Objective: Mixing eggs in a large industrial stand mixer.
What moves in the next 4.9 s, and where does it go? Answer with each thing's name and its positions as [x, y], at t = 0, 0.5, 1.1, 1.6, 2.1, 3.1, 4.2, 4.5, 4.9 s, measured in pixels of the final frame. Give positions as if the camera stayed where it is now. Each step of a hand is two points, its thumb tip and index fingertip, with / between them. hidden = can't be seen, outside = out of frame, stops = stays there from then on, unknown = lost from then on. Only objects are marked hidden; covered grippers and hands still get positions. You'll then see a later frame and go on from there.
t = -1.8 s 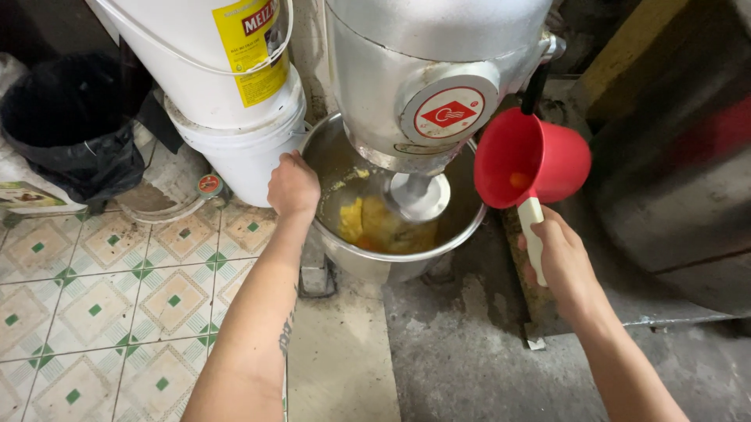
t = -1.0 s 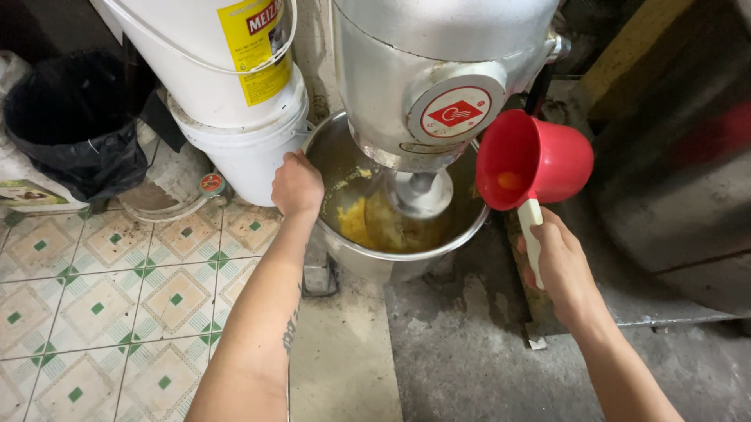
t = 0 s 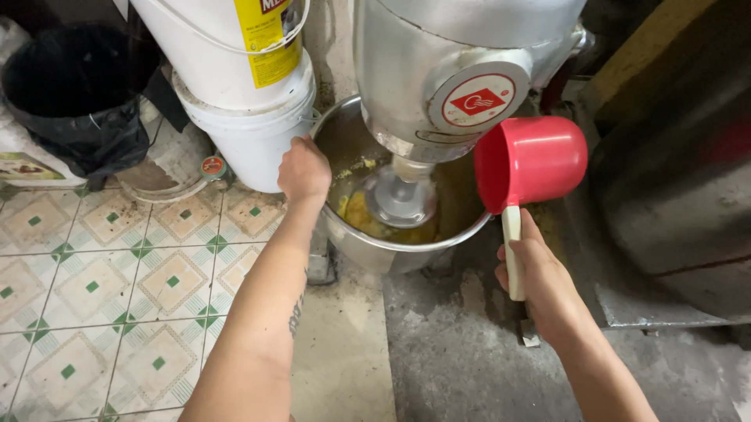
right hand: [518, 244]/[523, 213] [509, 244]/[516, 203] stops

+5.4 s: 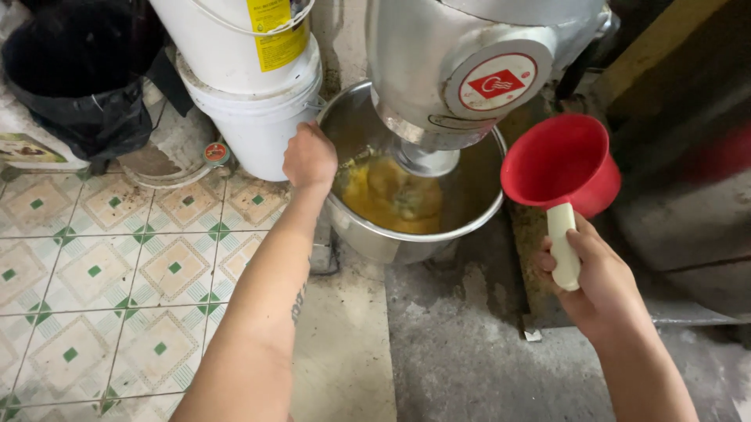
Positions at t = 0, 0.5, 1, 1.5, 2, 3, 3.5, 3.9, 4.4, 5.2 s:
red plastic scoop with white handle: [561, 170] [562, 242] outside outside outside hidden hidden hidden hidden hidden
steel mixing bowl: [411, 184] [371, 235] [371, 235] [371, 235] [371, 235] [371, 235] [371, 235] [371, 235] [376, 265] [384, 267]
left hand: [313, 123]/[315, 138] [313, 168]/[316, 179] [425, 313]/[425, 314] outside outside outside [340, 372]/[333, 363] [295, 331]/[291, 328] [318, 231]/[312, 239] [320, 233]/[317, 241]
right hand: [572, 237]/[555, 204] [589, 297]/[567, 298] outside outside outside outside outside [486, 334]/[483, 331] [460, 265]/[455, 270] [453, 265]/[451, 276]

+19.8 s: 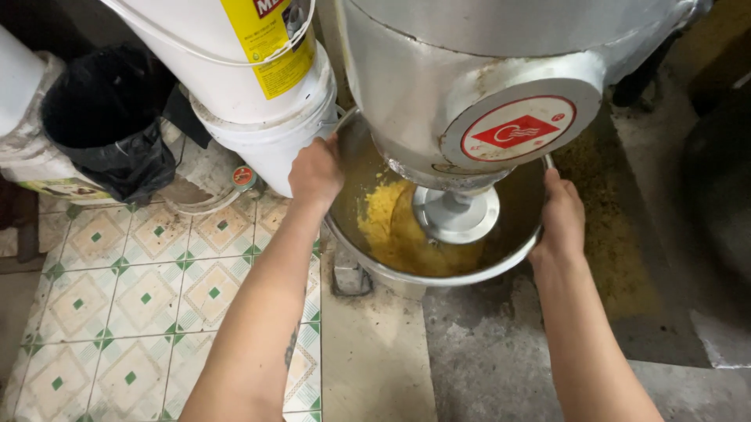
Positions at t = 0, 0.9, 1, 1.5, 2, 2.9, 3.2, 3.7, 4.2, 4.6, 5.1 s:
steel mixing bowl: [434, 215] [434, 220] [435, 219] [434, 217] [431, 218] [427, 218] [427, 216] [431, 219] [467, 204] stops
left hand: [335, 136]/[330, 157] [335, 139]/[328, 159] [334, 139]/[327, 158] [332, 140]/[327, 160] [330, 141]/[323, 162] [327, 145]/[320, 165] [326, 144]/[321, 164] [310, 193]/[308, 203] [224, 221]/[233, 231] outside outside
right hand: [557, 168]/[549, 184] [557, 172]/[551, 189] [557, 171]/[550, 187] [554, 172]/[548, 189] [550, 174]/[543, 191] [547, 171]/[540, 186] [546, 172]/[536, 191] [537, 190]/[537, 215] [609, 255]/[621, 276] [633, 150]/[626, 138] [534, 126]/[526, 104]

